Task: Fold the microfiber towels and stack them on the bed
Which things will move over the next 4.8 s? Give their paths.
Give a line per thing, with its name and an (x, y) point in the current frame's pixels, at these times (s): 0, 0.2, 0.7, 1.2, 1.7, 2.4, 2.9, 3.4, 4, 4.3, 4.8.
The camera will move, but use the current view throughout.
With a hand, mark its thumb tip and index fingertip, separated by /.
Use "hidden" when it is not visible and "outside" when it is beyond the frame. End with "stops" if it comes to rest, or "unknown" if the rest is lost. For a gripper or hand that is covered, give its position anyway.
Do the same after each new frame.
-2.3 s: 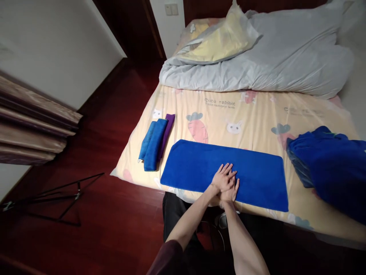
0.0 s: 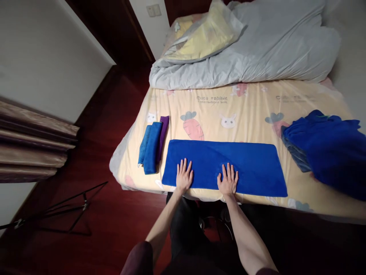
left hand: (191, 170)/(190, 160) (191, 192)/(187, 180) (186, 206)/(185, 191) (193, 218)/(197, 212) stops
right hand: (221, 175)/(223, 165) (221, 175)/(223, 166) (270, 190)/(274, 181) (271, 212)/(274, 201) stops

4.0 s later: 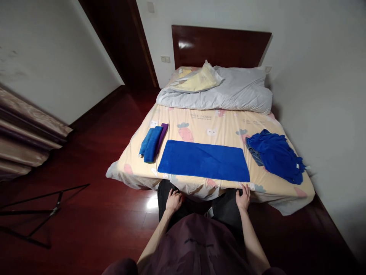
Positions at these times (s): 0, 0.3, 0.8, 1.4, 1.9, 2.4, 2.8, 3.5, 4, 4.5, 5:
left hand: (181, 197)/(183, 198) (181, 197)/(183, 198) (181, 197)/(183, 197) (181, 197)/(183, 197) (181, 198)/(183, 198) (182, 198)/(184, 198) (197, 193)/(199, 194) (204, 178)/(206, 179) (204, 174)/(203, 178) (203, 174)/(206, 173) (203, 176)/(204, 174)
right hand: (239, 191)/(241, 184) (239, 191)/(241, 184) (239, 191)/(241, 184) (239, 191)/(241, 184) (239, 191)/(241, 184) (239, 191)/(241, 184) (243, 185)/(242, 181) (201, 158)/(199, 153) (205, 147)/(203, 143) (203, 144)/(203, 144) (203, 142)/(202, 142)

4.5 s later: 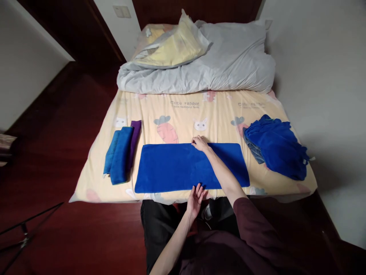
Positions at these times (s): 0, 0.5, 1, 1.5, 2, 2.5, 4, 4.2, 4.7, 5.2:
blue microfiber towel: (192, 167) (192, 167) (192, 167) (192, 171) (188, 185) (158, 179) (193, 186) (194, 154) (193, 172) (194, 172)
left hand: (195, 187)/(198, 184) (194, 190)/(196, 186) (195, 191)/(197, 188) (192, 200)/(193, 197) (157, 209)/(160, 213) (73, 201)/(88, 177) (149, 153)/(147, 152) (142, 141)/(141, 137) (170, 194)/(169, 194) (169, 200)/(170, 198)
right hand: (192, 144)/(191, 144) (191, 142)/(190, 142) (191, 141)/(190, 140) (191, 139)/(192, 138) (189, 136)/(194, 133) (204, 140)/(210, 119) (240, 154)/(240, 144) (247, 143)/(249, 136) (216, 193)/(219, 191) (216, 198)/(223, 195)

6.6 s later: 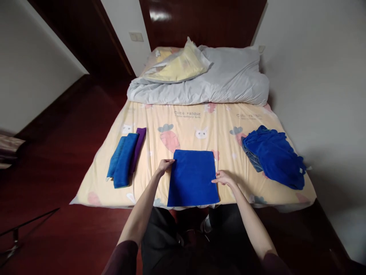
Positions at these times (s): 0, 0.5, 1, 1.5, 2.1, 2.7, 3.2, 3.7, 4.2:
blue microfiber towel: (194, 177) (193, 179) (193, 177) (193, 178) (192, 167) (192, 167) (192, 167) (192, 167) (192, 170)
left hand: (176, 160)/(174, 163) (176, 152)/(176, 153) (176, 150)/(176, 150) (178, 150)/(179, 151) (173, 142)/(175, 142) (181, 149)/(177, 142) (181, 194)/(179, 182) (176, 192)/(183, 182) (171, 195)/(178, 189)
right hand: (211, 182)/(216, 177) (210, 154)/(210, 152) (211, 152)/(209, 152) (209, 154)/(209, 153) (208, 143)/(206, 143) (204, 145)/(205, 139) (207, 192)/(206, 180) (213, 191)/(205, 185) (215, 194)/(207, 189)

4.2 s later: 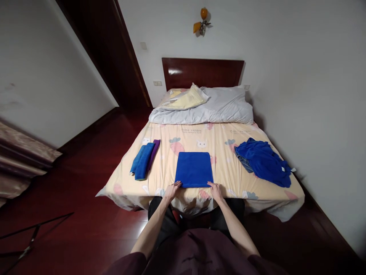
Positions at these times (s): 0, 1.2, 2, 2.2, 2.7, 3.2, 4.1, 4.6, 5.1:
left hand: (177, 188)/(183, 184) (178, 184)/(178, 182) (176, 185)/(176, 189) (175, 185)/(176, 189) (175, 184)/(175, 188) (176, 184)/(175, 188) (190, 197)/(193, 186) (179, 195)/(179, 184) (176, 193)/(180, 183)
right hand: (212, 188)/(206, 184) (211, 182)/(211, 182) (212, 184)/(213, 190) (212, 184)/(212, 188) (213, 184)/(212, 185) (213, 183)/(212, 186) (194, 195)/(190, 185) (208, 193)/(209, 185) (213, 191)/(211, 183)

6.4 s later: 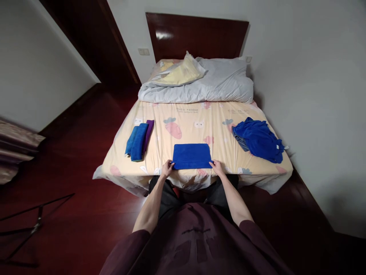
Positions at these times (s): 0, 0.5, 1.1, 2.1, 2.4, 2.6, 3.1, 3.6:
left hand: (174, 163)/(173, 162) (174, 164)/(173, 165) (173, 165)/(173, 166) (173, 164)/(173, 163) (171, 166)/(170, 166) (167, 168)/(168, 167) (179, 166)/(182, 163) (176, 171)/(180, 164)
right hand: (209, 162)/(209, 161) (209, 162)/(210, 164) (209, 162)/(210, 162) (210, 160)/(211, 162) (214, 162)/(215, 164) (217, 164)/(217, 165) (207, 164)/(205, 161) (208, 169)/(205, 162)

